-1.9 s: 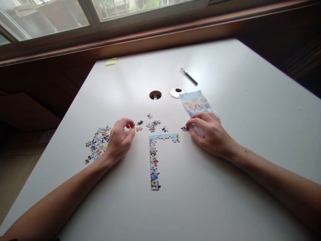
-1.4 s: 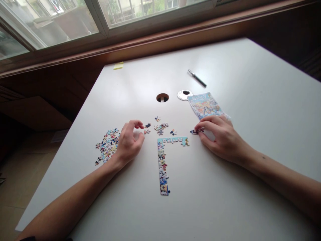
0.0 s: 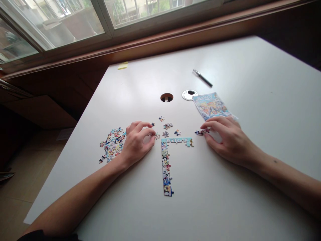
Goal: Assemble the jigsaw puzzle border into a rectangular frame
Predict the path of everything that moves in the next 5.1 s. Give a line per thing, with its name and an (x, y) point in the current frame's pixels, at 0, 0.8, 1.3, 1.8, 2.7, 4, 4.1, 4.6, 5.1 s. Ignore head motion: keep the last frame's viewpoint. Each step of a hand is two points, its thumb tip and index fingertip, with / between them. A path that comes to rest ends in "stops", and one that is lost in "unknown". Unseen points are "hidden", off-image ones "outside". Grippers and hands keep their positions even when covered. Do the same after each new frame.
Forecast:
left hand: (153, 135)/(155, 136) (153, 136)/(156, 131) (166, 126)/(165, 126) (163, 126)/(166, 127) (161, 126)/(161, 128) (165, 125)/(165, 126) (164, 124)/(163, 125) (156, 136)/(152, 137) (164, 139)/(160, 138)

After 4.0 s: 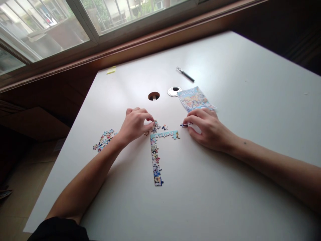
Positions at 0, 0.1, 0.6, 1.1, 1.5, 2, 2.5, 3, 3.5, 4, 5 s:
pale multicolored puzzle piece: (146, 133) (146, 133) (147, 133) (150, 134) (176, 144) (177, 142) stops
left hand: (152, 122)/(152, 123) (151, 121)/(151, 122) (145, 133)/(141, 134) (151, 135)/(148, 135) (175, 143)/(174, 142) (177, 141)/(172, 143) (177, 142)/(175, 141) (175, 143)/(176, 142) (175, 145)/(177, 144) (173, 148)/(174, 148) (175, 149)/(175, 145)
right hand: (190, 127)/(185, 125) (191, 127)/(185, 125) (191, 127)/(185, 125) (190, 127)/(184, 125) (191, 133)/(180, 137) (192, 138)/(177, 143) (192, 138)/(180, 144) (190, 138)/(179, 143) (188, 140)/(180, 144) (188, 139)/(183, 144) (186, 140)/(180, 145)

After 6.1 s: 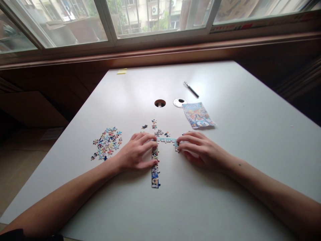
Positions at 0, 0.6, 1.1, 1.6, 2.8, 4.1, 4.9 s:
purple patterned puzzle piece: hidden hidden hidden hidden (190, 131) (191, 134) (184, 138)
right hand: (187, 152)/(179, 152) (187, 152)/(180, 152) (187, 152)/(179, 152) (186, 153)/(179, 152) (191, 133)/(189, 130) (194, 132)/(191, 133) (190, 136)/(188, 133)

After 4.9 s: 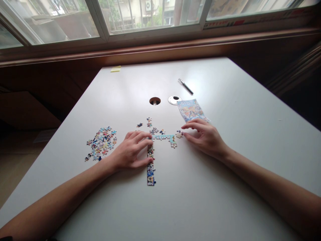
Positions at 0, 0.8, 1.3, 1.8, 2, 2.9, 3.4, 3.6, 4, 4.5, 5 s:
purple patterned puzzle piece: (179, 135) (184, 129) (184, 130) (183, 130) (182, 130) (185, 130) (186, 132) (186, 132) (185, 128) stops
left hand: (151, 159)/(152, 147) (152, 159)/(152, 147) (151, 159)/(152, 147) (151, 157)/(153, 145) (149, 152)/(149, 145) (148, 157)/(138, 162) (147, 156)/(138, 162) (147, 157)/(139, 162) (147, 156)/(139, 161) (147, 156)/(138, 162) (147, 156)/(136, 162)
right hand: (185, 133)/(182, 129) (187, 130)/(188, 129) (188, 132)/(188, 135) (186, 132)/(185, 134) (186, 132)/(185, 134) (187, 134)/(180, 128) (184, 135)/(183, 131) (184, 136)/(183, 132) (186, 131)/(182, 126) stops

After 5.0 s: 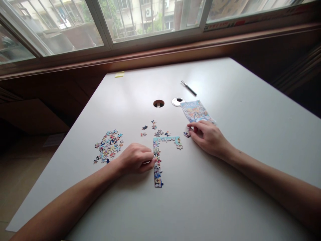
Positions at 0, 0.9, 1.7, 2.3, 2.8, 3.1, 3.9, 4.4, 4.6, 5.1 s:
pink and orange puzzle piece: (143, 134) (143, 134) (143, 134) (143, 134) (145, 134) (146, 134) (148, 136) (148, 137) (150, 137) (158, 144)
left hand: (154, 158)/(143, 164) (155, 157)/(144, 164) (145, 128)/(146, 130) (139, 126)/(143, 127) (143, 134)/(144, 135) (144, 135)/(144, 136) (145, 136)/(144, 138) (145, 137)/(146, 139) (146, 137)/(146, 139) (154, 145)/(154, 145)
right hand: (191, 131)/(187, 128) (192, 129)/(187, 124) (192, 133)/(188, 135) (191, 134)/(188, 135) (191, 134)/(188, 135) (192, 134)/(188, 135) (192, 135)/(188, 135) (192, 135)/(188, 136) (191, 137)/(186, 138) (190, 141)/(183, 145)

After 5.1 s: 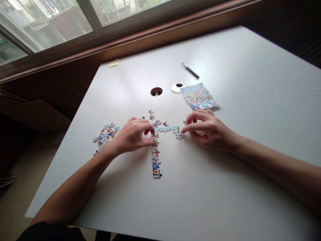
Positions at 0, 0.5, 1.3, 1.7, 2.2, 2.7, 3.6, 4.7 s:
pink and orange puzzle piece: (154, 136) (177, 141) (181, 139) (182, 140) (183, 151) hidden hidden (146, 123)
dark multicolored puzzle piece: (158, 122) (158, 122) (158, 122) (158, 122) (158, 122) (158, 122) (157, 121) (181, 142)
left hand: (152, 137)/(152, 136) (173, 142)/(173, 141) (177, 142)/(175, 140) (178, 142)/(177, 143) (182, 152)/(177, 152) (153, 127)/(153, 129) (155, 121)/(156, 122) (177, 141)/(183, 143)
right hand: (190, 130)/(183, 134) (192, 131)/(182, 136) (191, 132)/(183, 137) (192, 132)/(183, 137) (200, 118)/(192, 119) (199, 119)/(191, 120) (198, 121)/(191, 121) (191, 132)/(182, 137)

